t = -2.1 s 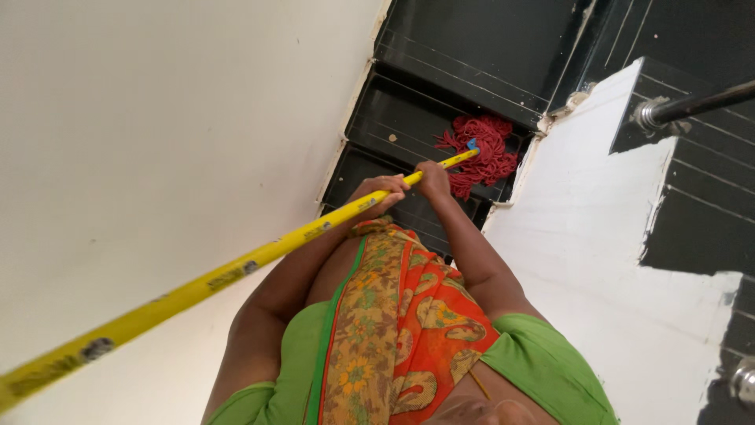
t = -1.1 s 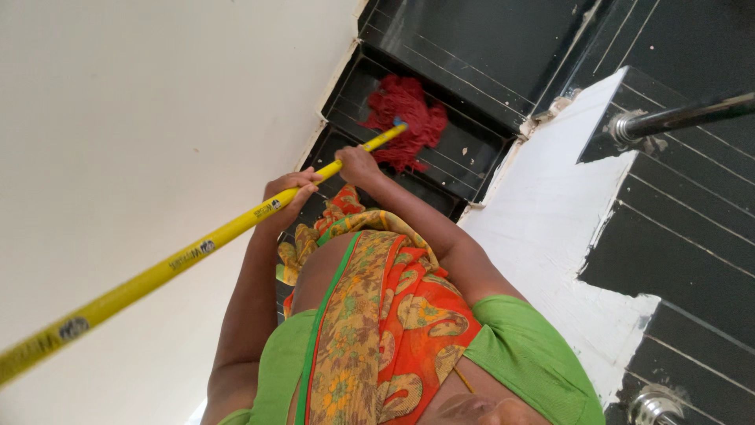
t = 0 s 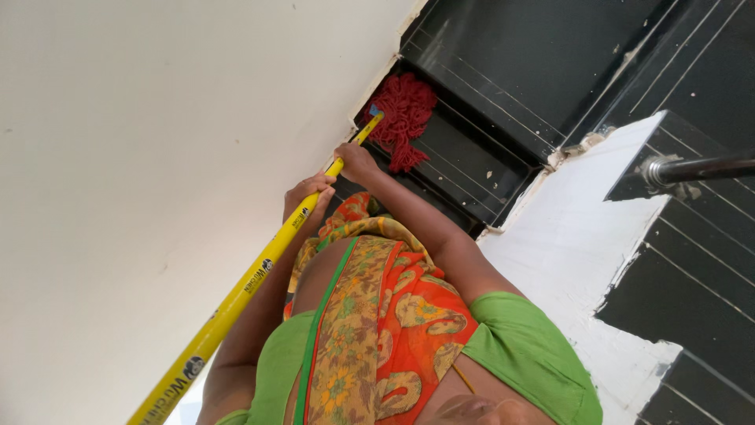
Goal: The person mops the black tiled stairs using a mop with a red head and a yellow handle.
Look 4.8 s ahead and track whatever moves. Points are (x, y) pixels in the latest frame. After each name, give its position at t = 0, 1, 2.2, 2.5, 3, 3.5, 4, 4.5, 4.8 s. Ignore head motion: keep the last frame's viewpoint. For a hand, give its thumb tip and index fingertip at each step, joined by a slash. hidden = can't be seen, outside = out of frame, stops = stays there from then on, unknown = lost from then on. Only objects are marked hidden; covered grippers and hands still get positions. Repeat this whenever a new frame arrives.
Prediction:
mop with red head and yellow handle: (309, 204) (347, 227) (332, 214) (341, 222) (291, 221) (321, 209) (354, 209) (300, 207) (284, 205)
left hand: (331, 189)/(327, 187) (381, 232)/(380, 233) (365, 215)/(367, 211) (376, 227)/(376, 224) (313, 211)/(312, 207) (352, 205)/(354, 199) (391, 214)/(392, 213) (331, 197)/(329, 193) (316, 195)/(314, 189)
right hand: (340, 162)/(338, 161) (406, 212)/(408, 213) (396, 197)/(394, 195) (401, 207)/(402, 206) (327, 171)/(326, 171) (368, 176)/(370, 171) (416, 198)/(416, 195) (346, 164)/(344, 163) (333, 161)/(330, 159)

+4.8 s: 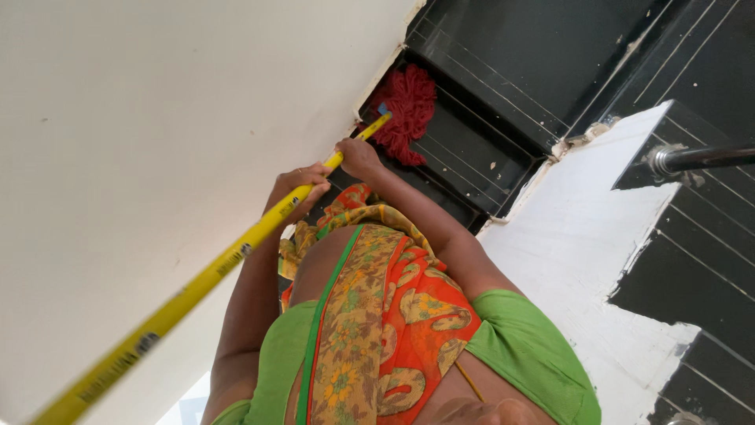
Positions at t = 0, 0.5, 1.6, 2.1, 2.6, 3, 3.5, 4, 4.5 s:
mop with red head and yellow handle: (295, 198) (352, 204) (299, 206) (334, 205) (361, 213) (316, 209) (315, 202) (370, 219) (316, 200)
left hand: (327, 188)/(326, 182) (387, 202)/(388, 198) (323, 197)/(321, 192) (365, 203)/(367, 196) (395, 217)/(398, 212) (342, 203)/(340, 197) (343, 197)/(344, 191) (401, 223)/(402, 220) (349, 196)/(348, 191)
right hand: (343, 155)/(339, 153) (410, 178)/(409, 176) (336, 160)/(335, 157) (388, 174)/(385, 170) (420, 196)/(419, 192) (356, 166)/(356, 165) (364, 164)/(361, 161) (428, 198)/(427, 196) (369, 166)/(368, 164)

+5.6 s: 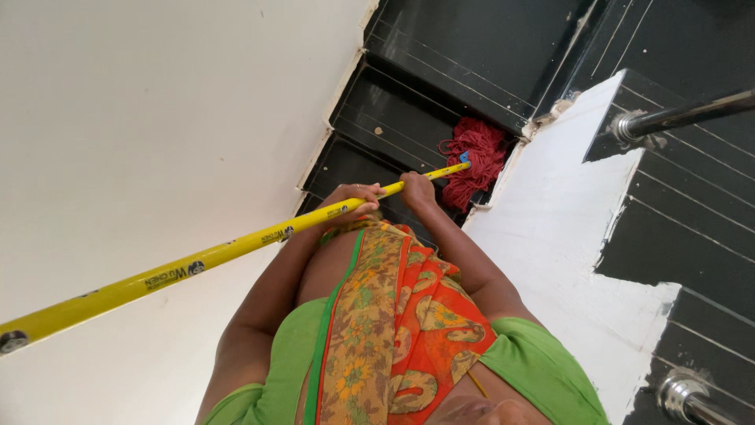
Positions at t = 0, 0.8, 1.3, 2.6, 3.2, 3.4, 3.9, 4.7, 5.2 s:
mop with red head and yellow handle: (343, 207) (273, 221) (322, 208) (288, 216) (309, 205) (288, 204) (263, 203) (327, 204) (311, 200)
left hand: (375, 206)/(376, 202) (296, 210)/(293, 203) (356, 209)/(358, 205) (316, 210)/(316, 204) (342, 205)/(343, 201) (317, 197)/(316, 191) (284, 194)/(280, 188) (361, 204)/(359, 202) (343, 201)/(344, 196)
right hand: (404, 187)/(402, 183) (313, 169)/(313, 168) (390, 187)/(388, 186) (343, 175)/(341, 173) (376, 183)/(375, 182) (346, 169)/(343, 165) (305, 155)/(302, 152) (393, 182)/(391, 181) (369, 178)/(370, 176)

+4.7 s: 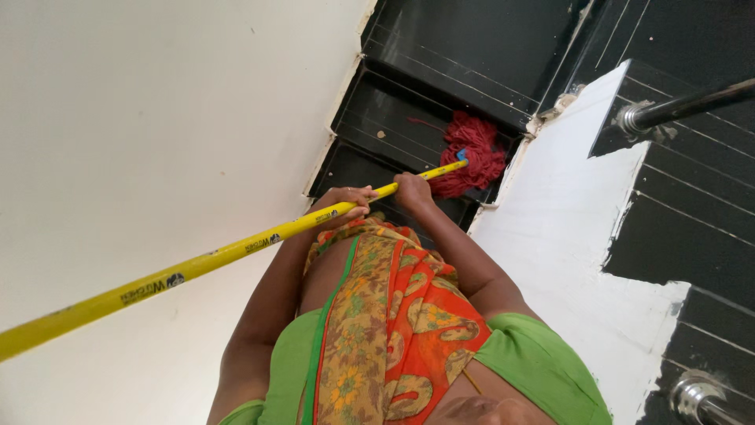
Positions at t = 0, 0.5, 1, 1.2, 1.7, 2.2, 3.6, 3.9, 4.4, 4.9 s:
mop with red head and yellow handle: (334, 211) (318, 208) (279, 222) (270, 234) (301, 227) (340, 230) (312, 217) (338, 220) (306, 220) (229, 223)
left hand: (367, 211)/(365, 209) (350, 209)/(350, 204) (297, 214)/(292, 208) (288, 223)/(281, 217) (329, 221)/(327, 213) (371, 230)/(372, 225) (338, 209)/(337, 202) (371, 222)/(370, 217) (336, 224)/(336, 219) (254, 217)/(251, 208)
right hand: (398, 187)/(396, 186) (374, 183)/(376, 182) (311, 169)/(310, 167) (307, 181)/(306, 178) (353, 194)/(355, 188) (401, 198)/(401, 198) (354, 172)/(356, 172) (400, 189)/(397, 189) (369, 191)/(370, 191) (276, 178)/(276, 176)

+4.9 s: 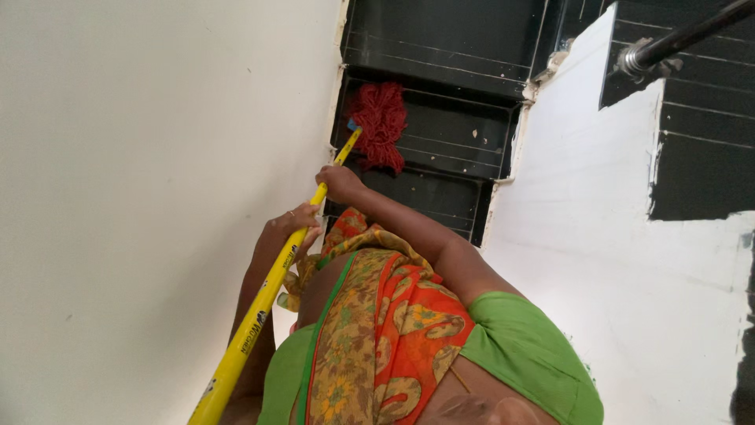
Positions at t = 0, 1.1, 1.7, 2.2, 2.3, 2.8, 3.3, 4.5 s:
mop with red head and yellow handle: (295, 241) (394, 216) (411, 218) (409, 206) (404, 218) (406, 257) (379, 295) (411, 268)
left hand: (321, 230)/(316, 222) (426, 210)/(423, 206) (441, 203)/(438, 198) (435, 198)/(431, 192) (433, 204)/(429, 198) (436, 249)/(437, 245) (420, 286)/(419, 284) (459, 263)/(460, 256)
right hand: (323, 188)/(323, 186) (441, 178)/(439, 173) (453, 172)/(454, 170) (456, 152)/(457, 148) (448, 156)/(451, 153) (450, 203)/(452, 203) (425, 232)/(431, 230) (435, 241)/(445, 244)

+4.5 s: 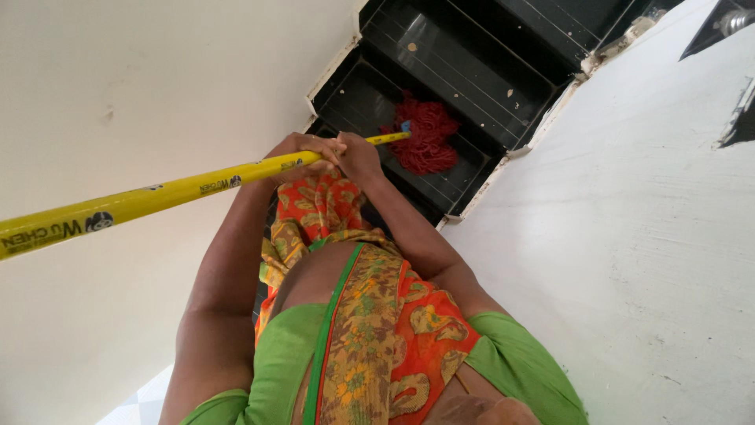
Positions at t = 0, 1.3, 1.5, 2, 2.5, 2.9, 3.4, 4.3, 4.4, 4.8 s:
mop with red head and yellow handle: (289, 162) (221, 150) (203, 145) (223, 151) (294, 159) (253, 153) (197, 148) (283, 154) (276, 153) (222, 141)
left hand: (331, 167)/(335, 161) (242, 150)/(240, 143) (223, 143)/(220, 137) (249, 146)/(247, 142) (318, 161)/(318, 158) (279, 163)/(278, 148) (226, 131)/(219, 136) (314, 155)/(306, 153) (305, 154)/(302, 150) (249, 139)/(247, 132)
right hand: (334, 146)/(344, 153) (261, 126)/(268, 121) (238, 121)/(242, 112) (256, 127)/(266, 120) (338, 145)/(344, 143) (292, 140)/(303, 142) (239, 127)/(240, 124) (324, 146)/(334, 137) (320, 143)/(328, 134) (260, 124)/(263, 117)

